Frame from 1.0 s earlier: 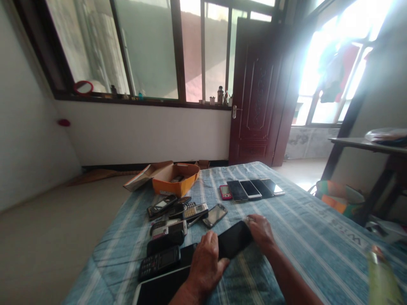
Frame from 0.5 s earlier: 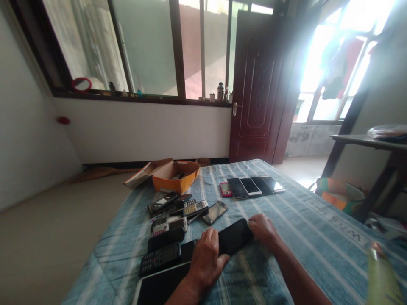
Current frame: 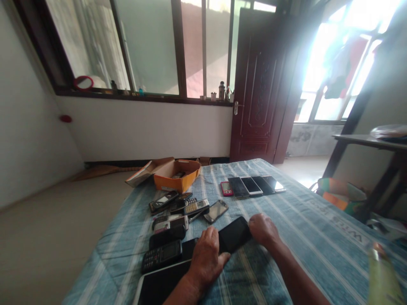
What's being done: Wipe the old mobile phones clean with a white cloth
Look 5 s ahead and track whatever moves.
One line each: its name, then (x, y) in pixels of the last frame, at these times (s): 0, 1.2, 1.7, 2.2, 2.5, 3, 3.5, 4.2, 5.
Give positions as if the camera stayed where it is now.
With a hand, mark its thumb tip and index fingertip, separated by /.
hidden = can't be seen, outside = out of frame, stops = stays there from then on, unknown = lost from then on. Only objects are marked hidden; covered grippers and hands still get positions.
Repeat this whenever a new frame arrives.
small white cloth: hidden (234, 230) (231, 234) (230, 241) (236, 236) (232, 237) (229, 241) (230, 223) (225, 247)
left hand: (225, 255)/(221, 237) (223, 253)/(221, 241) (226, 256)/(221, 241) (229, 258)/(221, 248) (237, 263)/(224, 250) (230, 261)/(223, 250) (228, 259)/(224, 252) (227, 264)/(223, 252) (221, 231)/(221, 230)
right hand: (253, 223)/(250, 230) (239, 245)/(226, 239) (238, 249)/(224, 244) (235, 254)/(223, 253) (241, 250)/(230, 251) (234, 250)/(224, 247) (230, 261)/(223, 254) (234, 233)/(226, 233) (226, 273)/(220, 263)

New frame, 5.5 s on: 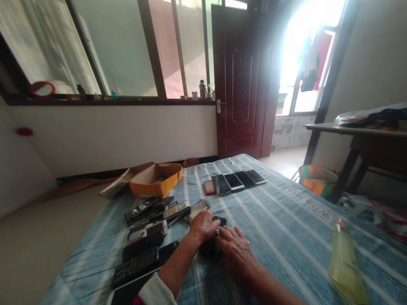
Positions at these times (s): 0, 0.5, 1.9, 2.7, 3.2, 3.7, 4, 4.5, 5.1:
black smartphone: (212, 239) (211, 241) (224, 230) (222, 232) (218, 229) (224, 234) (221, 231) stops
small white cloth: (218, 231) (217, 223) (223, 221) (223, 221) (223, 222) (225, 219) (224, 222) (226, 222) (225, 227)
left hand: (217, 221)/(213, 220) (214, 211)/(215, 215) (223, 232)/(218, 217) (222, 244)/(219, 213) (218, 237)/(212, 214) (224, 248)/(224, 216) (221, 243)/(219, 217) (219, 242)/(218, 216) (218, 244)/(218, 221)
right hand: (223, 246)/(212, 243) (218, 236)/(212, 236) (228, 227)/(218, 226) (223, 221)/(216, 220) (224, 223)/(216, 220) (226, 221)/(218, 217) (226, 222)/(218, 219) (230, 223)/(221, 219) (231, 228)/(220, 224)

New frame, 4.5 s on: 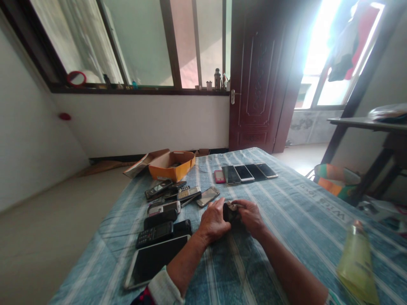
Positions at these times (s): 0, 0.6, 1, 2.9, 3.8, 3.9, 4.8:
small white cloth: (233, 208) (232, 212) (232, 211) (238, 218) (237, 214) (237, 212) (231, 210)
left hand: (226, 225)/(226, 202) (225, 226)/(225, 206) (226, 225)/(226, 210) (229, 228)/(230, 210) (228, 225)/(227, 213) (228, 226)/(229, 214) (228, 216)/(223, 207)
right hand: (237, 209)/(229, 204) (238, 213)/(228, 209) (237, 213)/(227, 208) (235, 215)/(233, 214) (239, 217)/(231, 213) (240, 215)/(232, 210) (234, 216)/(225, 209)

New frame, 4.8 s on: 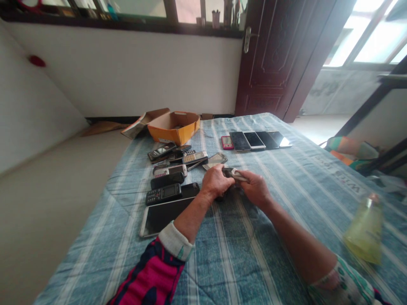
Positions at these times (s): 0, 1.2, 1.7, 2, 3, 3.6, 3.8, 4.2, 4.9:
left hand: (233, 180)/(228, 172) (238, 183)/(235, 177) (236, 182)/(233, 180) (237, 192)/(236, 180) stops
right hand: (240, 181)/(231, 174) (241, 177)/(235, 177) (240, 177)/(236, 180) (240, 177)/(236, 179) (237, 182)/(232, 187) (239, 179)/(234, 184) (238, 184)/(235, 190) (242, 185)/(237, 190) (241, 179)/(237, 184)

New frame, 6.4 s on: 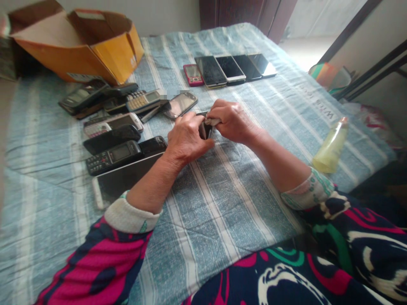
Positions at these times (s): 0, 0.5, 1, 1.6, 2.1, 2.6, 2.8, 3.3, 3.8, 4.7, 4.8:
black smartphone: (205, 129) (207, 132) (208, 134) (203, 137) (199, 130) (195, 135) (194, 134) (188, 133) (193, 136) stops
small white cloth: (212, 120) (211, 126) (211, 126) (207, 126) hidden hidden hidden hidden hidden (201, 142) (201, 142)
left hand: (211, 141)/(209, 129) (210, 141)/(206, 127) (217, 145)/(207, 125) (208, 159)/(201, 115) (204, 155)/(198, 117) (209, 160)/(193, 124) (209, 161)/(192, 125) (204, 164)/(192, 127) (206, 163)/(190, 131) (198, 153)/(194, 141) (196, 153)/(195, 142)
right hand: (214, 122)/(210, 130) (213, 126)/(207, 131) (214, 127)/(206, 130) (210, 130)/(201, 131) (194, 151)/(197, 154) (202, 147)/(188, 153) (200, 148)/(187, 154) (194, 150)/(179, 151) unknown

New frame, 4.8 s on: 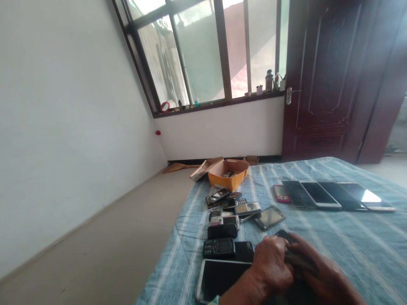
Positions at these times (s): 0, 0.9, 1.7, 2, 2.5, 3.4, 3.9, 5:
black smartphone: (289, 247) (289, 244) (287, 243) (289, 244) (289, 243) (284, 241) (286, 242) (303, 255)
small white cloth: (300, 259) (298, 256) (300, 259) (291, 257) (290, 249) (284, 232) (289, 249) (298, 245)
left hand: (295, 273)/(292, 255) (289, 262)/(297, 260) (288, 262)/(298, 263) (289, 258)/(287, 237) (286, 258)/(287, 246) (285, 259)/(288, 234) (282, 254)/(285, 237) (288, 262)/(292, 237)
right hand: (302, 268)/(287, 239) (302, 259)/(299, 244) (301, 267)/(286, 244) (298, 266)/(285, 258) (301, 263)/(292, 267) (291, 253)/(276, 247) (302, 268)/(285, 264) (304, 273)/(285, 263)

